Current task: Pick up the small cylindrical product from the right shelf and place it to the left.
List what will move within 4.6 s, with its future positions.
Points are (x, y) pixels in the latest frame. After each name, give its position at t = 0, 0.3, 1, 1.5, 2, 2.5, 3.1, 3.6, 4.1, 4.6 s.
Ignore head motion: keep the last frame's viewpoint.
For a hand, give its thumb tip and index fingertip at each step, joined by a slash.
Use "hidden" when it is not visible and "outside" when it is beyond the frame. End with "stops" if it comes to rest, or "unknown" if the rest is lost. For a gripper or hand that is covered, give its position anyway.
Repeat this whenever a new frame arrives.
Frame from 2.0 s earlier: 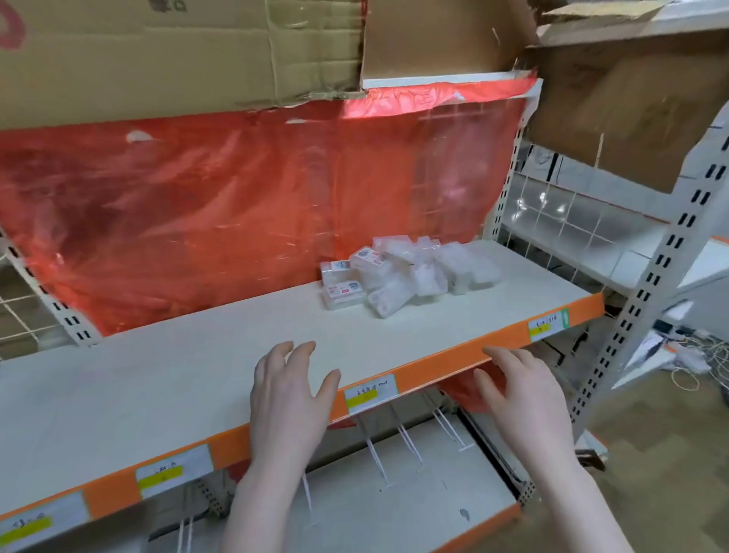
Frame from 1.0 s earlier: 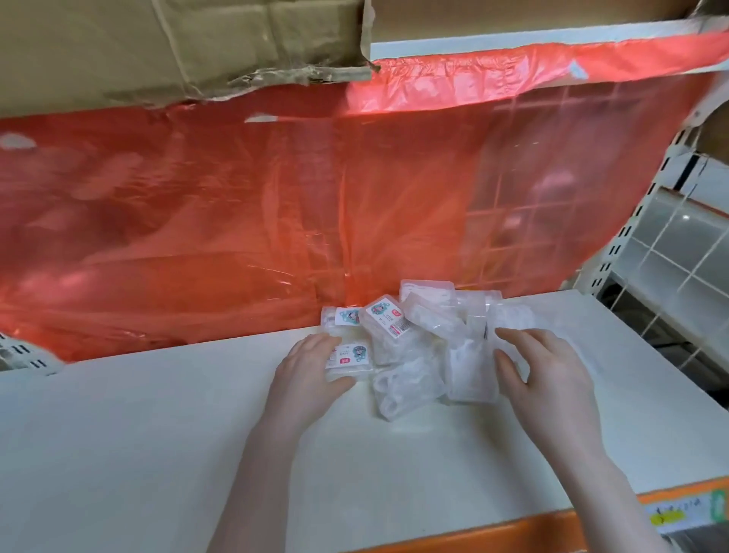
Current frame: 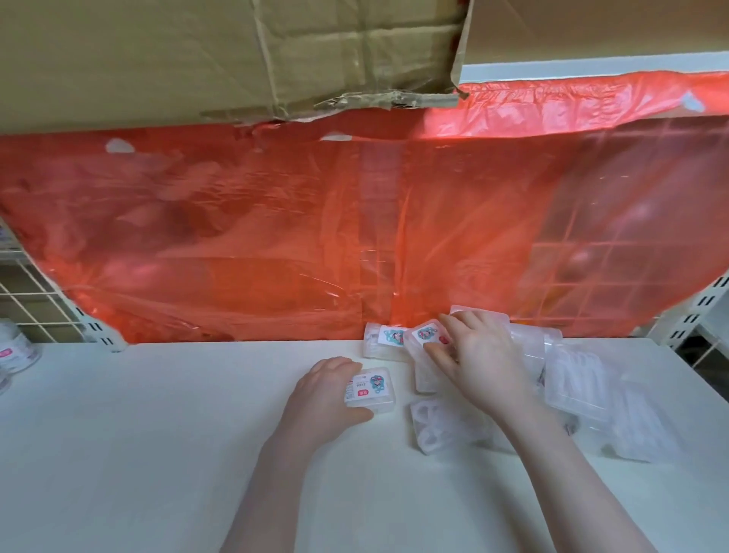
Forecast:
small clear box of floss picks: (368, 390) (363, 393) (338, 405) (303, 425) (270, 492) outside outside outside outside outside
small clear box of floss picks: (431, 342) (429, 340) (422, 361) (402, 389) (393, 445) (172, 540) outside outside outside outside
left hand: (373, 401)/(364, 351) (364, 404)/(362, 358) (341, 420)/(341, 377) (308, 444)/(309, 393) (283, 519)/(279, 447) outside outside outside outside outside
right hand: (427, 344)/(444, 337) (410, 346)/(443, 329) (416, 377)/(430, 329) (422, 456)/(417, 395) (407, 472)/(386, 403) outside/(154, 508) outside outside outside outside

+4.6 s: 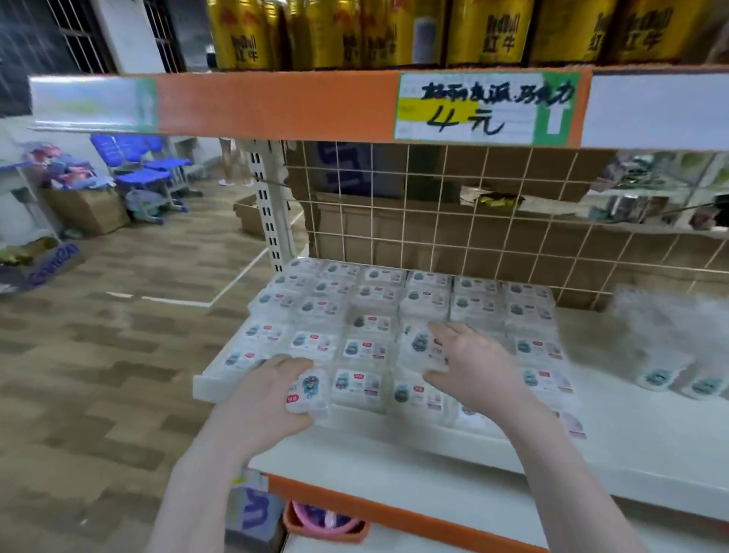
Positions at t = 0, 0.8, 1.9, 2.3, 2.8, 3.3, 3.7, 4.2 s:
small clear box of floss picks: (305, 391) (286, 350) (281, 342) (302, 346) (373, 353) (385, 370) (388, 380) (391, 388)
small clear box of floss picks: (424, 348) (368, 317) stops
left hand: (317, 403)/(319, 345) (300, 361)/(300, 313) (297, 355)/(290, 312) (317, 353)/(300, 316) (397, 347)/(352, 336) (409, 382)/(368, 334) (375, 415)/(392, 336) (389, 412)/(411, 346)
right hand: (419, 363)/(422, 308) (366, 324)/(362, 285) (359, 313)/(359, 283) (425, 343)/(429, 323) (491, 323)/(482, 317) (499, 330)/(487, 318) (501, 330)/(490, 321) (500, 340)/(490, 325)

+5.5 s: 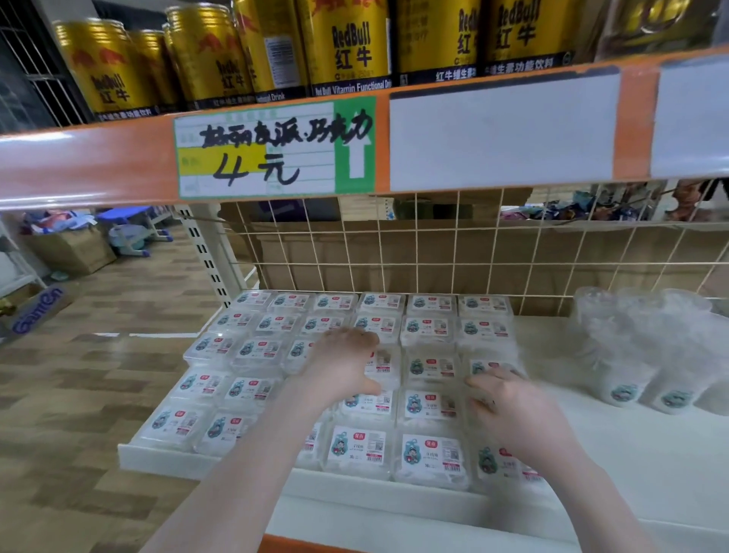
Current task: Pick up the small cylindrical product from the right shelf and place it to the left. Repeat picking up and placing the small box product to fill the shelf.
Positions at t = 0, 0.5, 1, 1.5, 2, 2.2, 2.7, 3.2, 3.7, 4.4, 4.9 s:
left hand: (382, 380)/(374, 343) (380, 371)/(373, 340) (381, 368)/(380, 329) (379, 371)/(373, 334) (387, 403)/(363, 365) (388, 432)/(368, 387) (573, 534)/(536, 448) outside outside outside outside
right hand: (473, 407)/(465, 394) (476, 389)/(463, 377) (477, 388)/(468, 380) (499, 395)/(490, 374) (545, 412)/(545, 388) (593, 459)/(598, 432) outside unknown

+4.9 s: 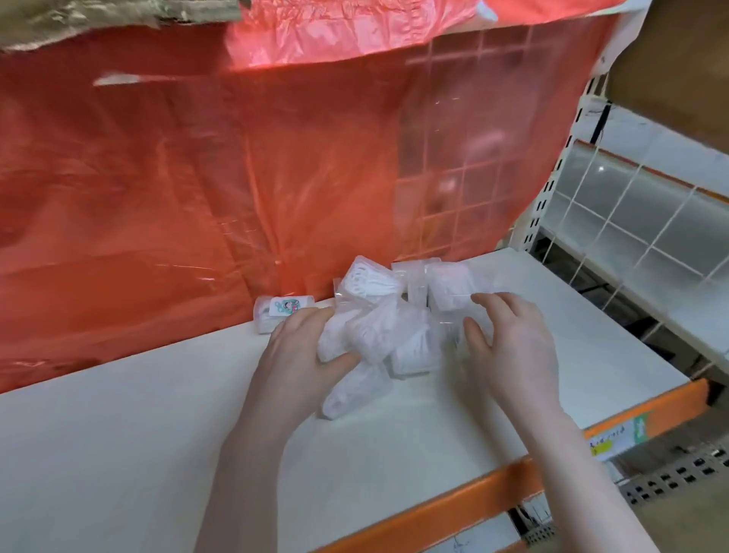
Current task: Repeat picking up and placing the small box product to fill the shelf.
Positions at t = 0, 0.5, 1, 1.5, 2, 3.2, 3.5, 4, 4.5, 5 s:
small clear box of floss picks: (451, 285) (446, 283) (467, 285) (489, 285) (490, 284) (465, 292) (419, 328) (191, 475) outside outside
small clear box of floss picks: (382, 328) (380, 327) (381, 329) (390, 325) (387, 325) (337, 342) (279, 397) outside outside outside
left hand: (357, 347)/(337, 298) (375, 356)/(350, 288) (399, 358)/(374, 290) (405, 342)/(389, 286) (397, 339)/(388, 288) (333, 337)/(330, 312) (276, 389)/(273, 367) outside outside outside
right hand: (475, 322)/(476, 303) (434, 306)/(456, 284) (467, 297)/(470, 272) (513, 292)/(499, 266) (484, 301)/(501, 271) (479, 322)/(481, 263) (438, 370)/(432, 304) (213, 543)/(207, 446) outside outside

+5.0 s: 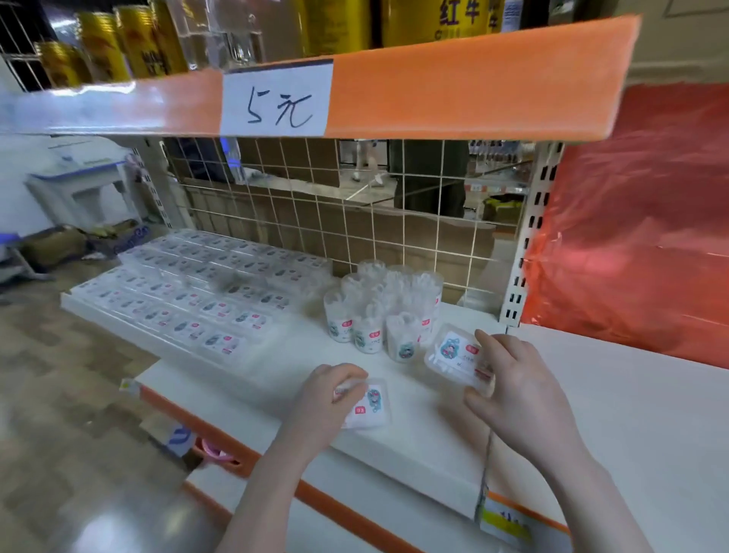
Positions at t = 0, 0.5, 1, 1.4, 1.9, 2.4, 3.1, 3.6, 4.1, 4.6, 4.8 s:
small clear box of floss picks: (461, 358) (415, 323) (310, 309) (233, 302) (227, 283) (234, 285) stops
small clear box of floss picks: (361, 405) (347, 388) (219, 336) (144, 317) (161, 295) (166, 289) (159, 288) (152, 290) (189, 302) (242, 310) (246, 313)
left hand: (366, 385)/(370, 375) (349, 410)/(355, 361) (214, 355)/(238, 313) (130, 330)/(168, 299) (158, 307)/(171, 275) (162, 301)/(178, 270) (154, 298)/(172, 266) (147, 299)/(168, 268) (185, 310)/(194, 289) (251, 308)/(231, 301) (256, 313)/(239, 299)
right hand: (474, 397)/(477, 336) (420, 355)/(430, 303) (304, 337)/(320, 293) (221, 313)/(242, 273) (222, 288)/(234, 254) (228, 292)/(239, 262) (231, 288)/(235, 269) (236, 305)/(240, 287) (274, 312)/(274, 302) (329, 302)/(325, 281) (332, 299)/(329, 280)

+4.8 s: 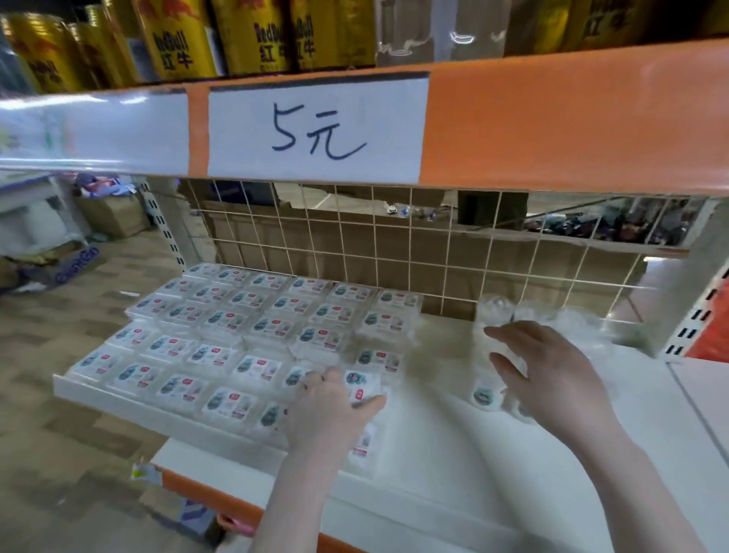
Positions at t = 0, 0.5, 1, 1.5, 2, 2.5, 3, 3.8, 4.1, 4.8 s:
small clear box of floss picks: (362, 388) (352, 398) (363, 392) (384, 369) (383, 362) (380, 357) (380, 353) stops
left hand: (385, 390)/(340, 366) (343, 428)/(370, 349) (367, 408)/(375, 344) (414, 411)/(363, 384) (411, 366)/(363, 347) (392, 367)/(374, 339) (372, 408)/(371, 373) (374, 359)/(374, 334) (384, 375)/(375, 344) (419, 436)/(408, 385)
right hand: (497, 363)/(489, 338) (480, 349)/(471, 327) (483, 353)/(476, 332) (476, 346)/(469, 327) (484, 357)/(479, 337) (490, 365)/(483, 344) (501, 373)/(495, 350) (531, 380)/(523, 357) (568, 403)/(567, 378) (697, 505)/(715, 474)

